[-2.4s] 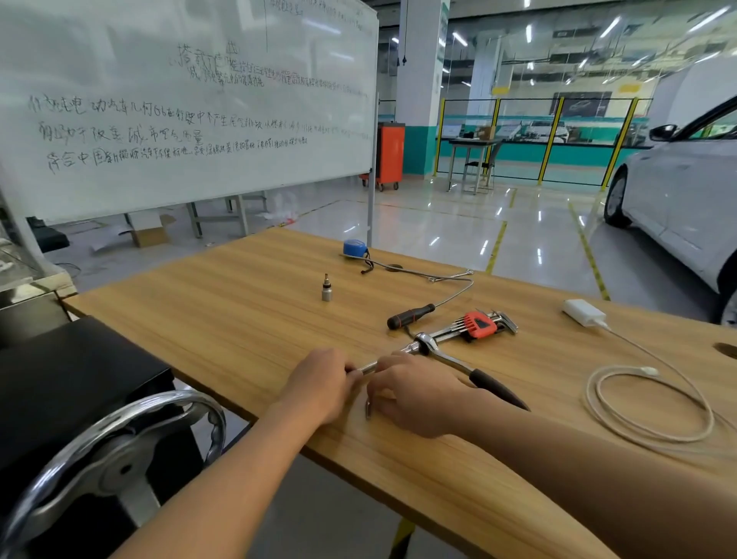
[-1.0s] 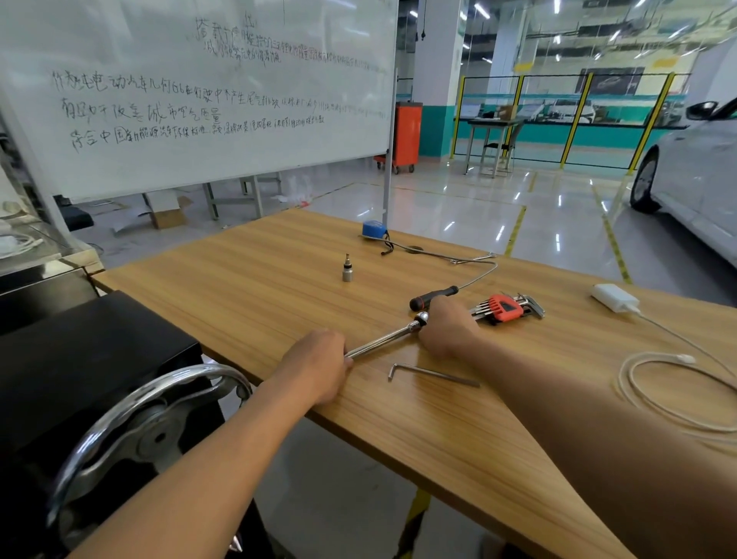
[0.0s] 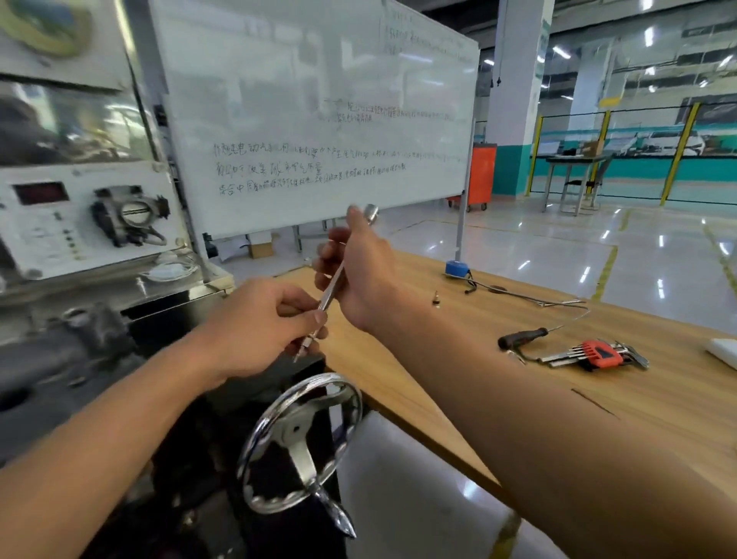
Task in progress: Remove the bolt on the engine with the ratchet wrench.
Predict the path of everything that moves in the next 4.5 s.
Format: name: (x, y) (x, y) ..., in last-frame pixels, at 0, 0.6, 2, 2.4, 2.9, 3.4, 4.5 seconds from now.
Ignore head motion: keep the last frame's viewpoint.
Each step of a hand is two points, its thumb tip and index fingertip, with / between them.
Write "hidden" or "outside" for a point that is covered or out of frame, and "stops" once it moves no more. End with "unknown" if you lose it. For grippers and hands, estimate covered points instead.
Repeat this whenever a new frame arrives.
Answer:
chrome socket extension bar: (335, 282) outside outside outside outside outside outside
left hand: (320, 316)/(325, 320) outside outside outside outside outside outside
right hand: (349, 212)/(328, 238) outside outside outside outside outside unknown

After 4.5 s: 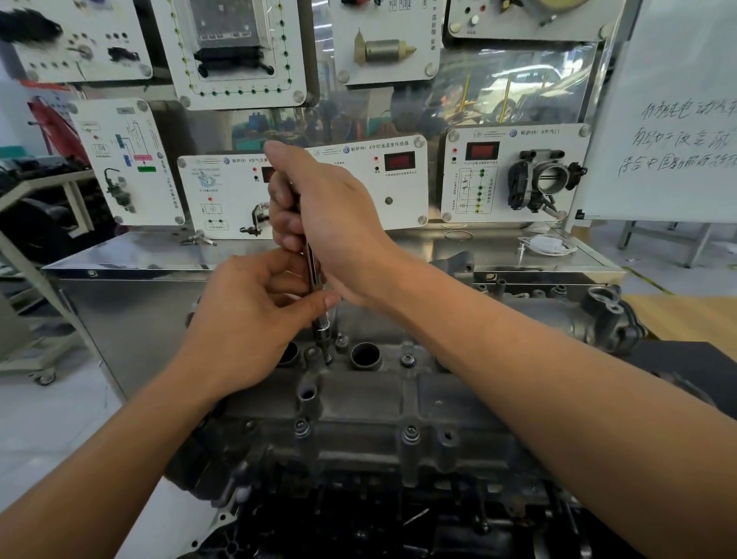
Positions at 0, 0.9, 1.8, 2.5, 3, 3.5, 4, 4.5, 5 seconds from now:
chrome socket extension bar: (313, 271) (344, 289) (340, 303) (340, 308) (336, 301) (333, 293) (348, 287) (429, 287) (420, 291)
engine cover bolt: (408, 361) (408, 361) (408, 361) (408, 361) (408, 361) (408, 361) (408, 361) (408, 361) (412, 382)
left hand: (340, 294)/(327, 282) (369, 302)/(375, 309) (356, 312)/(360, 333) (350, 312)/(387, 351) (341, 308)/(370, 307) (347, 304)/(358, 310) (366, 303)/(374, 309) (444, 303)/(442, 303) (435, 310)/(442, 306)
right hand: (269, 157)/(297, 206) (341, 182)/(378, 217) (319, 175)/(367, 228) (337, 174)/(351, 240) (270, 158)/(318, 232) (289, 157)/(345, 215) (293, 143)/(360, 201) (387, 145)/(450, 200) (372, 160)/(434, 205)

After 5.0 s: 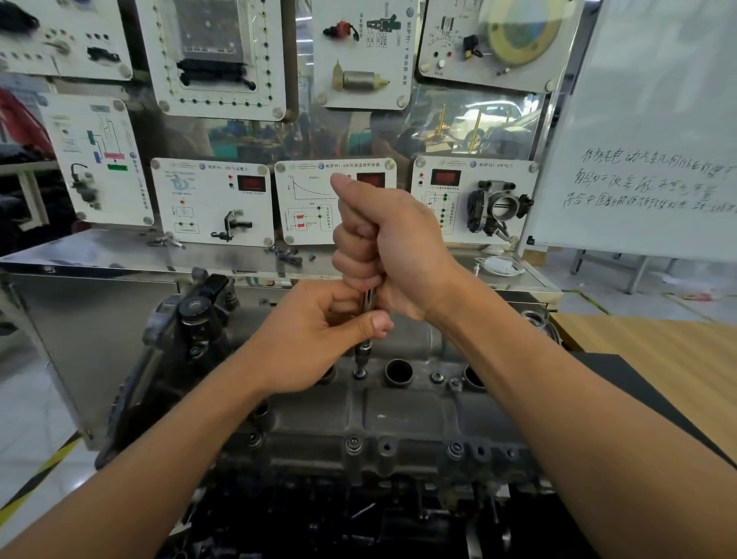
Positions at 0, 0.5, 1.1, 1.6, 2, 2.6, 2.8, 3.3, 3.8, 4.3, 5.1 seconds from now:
chrome socket extension bar: (368, 297) (370, 288) (377, 293) (376, 283) (376, 284) (373, 280) (374, 282) (373, 276) (374, 275) (373, 275) (370, 269)
engine cover bolt: (359, 375) (359, 374) (360, 373) (360, 372) (361, 372) (361, 362) stops
left hand: (381, 314)/(390, 311) (382, 322)/(365, 318) (373, 315)/(393, 295) (385, 306)/(404, 279) (405, 313)/(381, 299) (387, 296)/(370, 289) (387, 293)/(392, 280) (392, 290)/(379, 274) (385, 294)/(379, 271) (392, 295)/(377, 279) (384, 295)/(394, 283)
right hand: (332, 187)/(379, 228) (325, 219)/(363, 244) (377, 286)/(373, 275) (354, 257)/(375, 250) (362, 249)/(392, 247) (337, 261)/(399, 247) (364, 262)/(402, 247) (348, 260)/(397, 254) (345, 258)/(399, 256) (337, 254)/(393, 258) (372, 273)/(367, 252)

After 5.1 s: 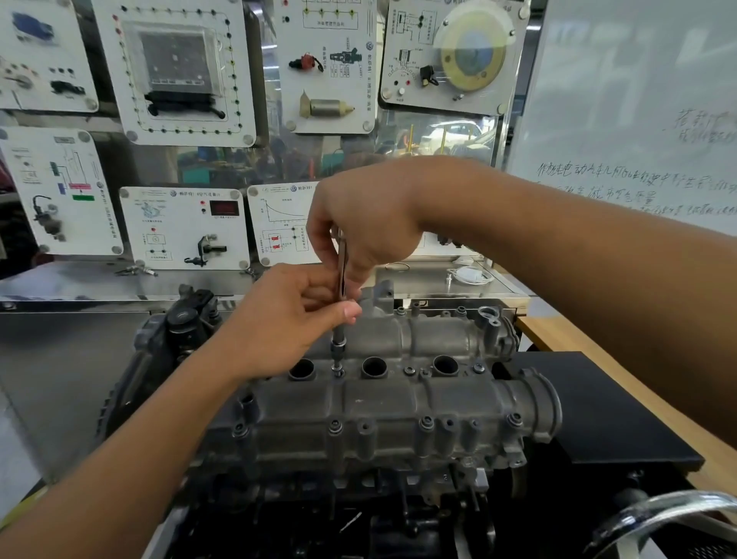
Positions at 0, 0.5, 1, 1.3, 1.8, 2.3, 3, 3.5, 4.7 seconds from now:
chrome socket extension bar: (341, 285) (350, 293) (347, 293) (346, 290) (419, 284) (418, 296) (412, 288) (426, 289) (422, 292)
left hand: (356, 309)/(364, 296) (363, 311)/(368, 294) (364, 315)/(354, 291) (354, 315)/(360, 299) (428, 313)/(430, 308) (426, 324)/(432, 312) (431, 316)/(423, 296) (425, 315)/(442, 300) (430, 313)/(427, 314)
right hand: (342, 288)/(336, 269) (329, 273)/(365, 271) (333, 269)/(356, 267) (352, 270)/(329, 254) (394, 260)/(388, 249) (398, 266)/(389, 257) (401, 260)/(423, 255) (435, 257)/(427, 256) (422, 257)/(413, 262)

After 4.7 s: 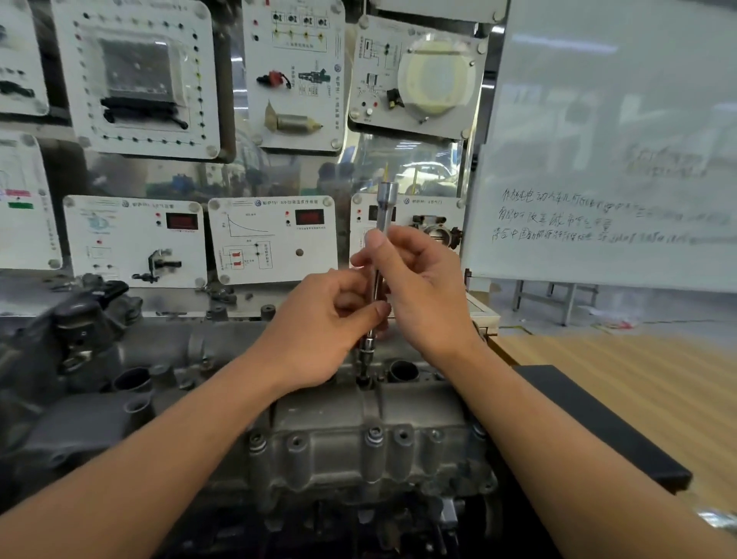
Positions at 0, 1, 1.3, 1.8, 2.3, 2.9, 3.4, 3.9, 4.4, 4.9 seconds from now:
left hand: (384, 306)/(382, 307) (394, 303)/(366, 310) (376, 298)/(391, 298) (376, 291)/(391, 294) (388, 303)/(371, 306) (384, 306)/(380, 297) (391, 308)/(382, 294) (393, 308)/(395, 301) (381, 303)/(394, 295) (378, 299)/(401, 279)
right hand: (373, 237)/(365, 247) (358, 251)/(370, 251) (377, 244)/(351, 255) (372, 251)/(356, 260) (356, 259)/(358, 269) (356, 263)/(371, 277) (353, 264)/(362, 268) (359, 259)/(362, 260) (374, 250)/(348, 251) (378, 252)/(352, 256)

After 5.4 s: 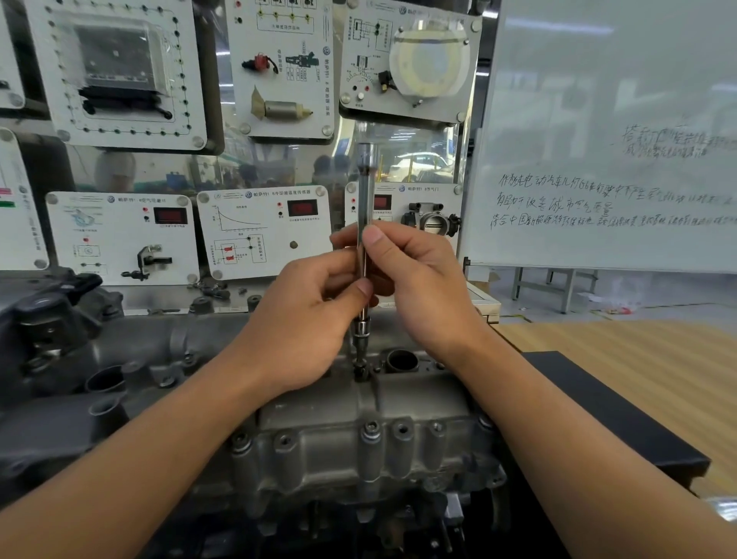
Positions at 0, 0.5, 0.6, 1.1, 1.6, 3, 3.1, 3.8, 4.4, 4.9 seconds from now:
chrome socket extension bar: (364, 258) (368, 259) (371, 257) (368, 258) (411, 204) (466, 260) (460, 261) (461, 260) (447, 259) (448, 255)
left hand: (372, 286)/(398, 271) (371, 289)/(397, 283) (375, 289)/(391, 286) (378, 296)/(397, 295) (414, 263)/(413, 251) (466, 288)/(484, 272) (462, 283)/(484, 267) (456, 290)/(471, 281) (453, 287)/(469, 283) (454, 286)/(472, 268)
right hand: (372, 233)/(344, 243) (369, 231)/(342, 242) (373, 228)/(343, 242) (372, 232)/(346, 240) (395, 169)/(375, 210) (462, 217)/(441, 244) (463, 219)/(430, 237) (463, 221)/(431, 224) (457, 229)/(426, 233) (447, 234)/(430, 230)

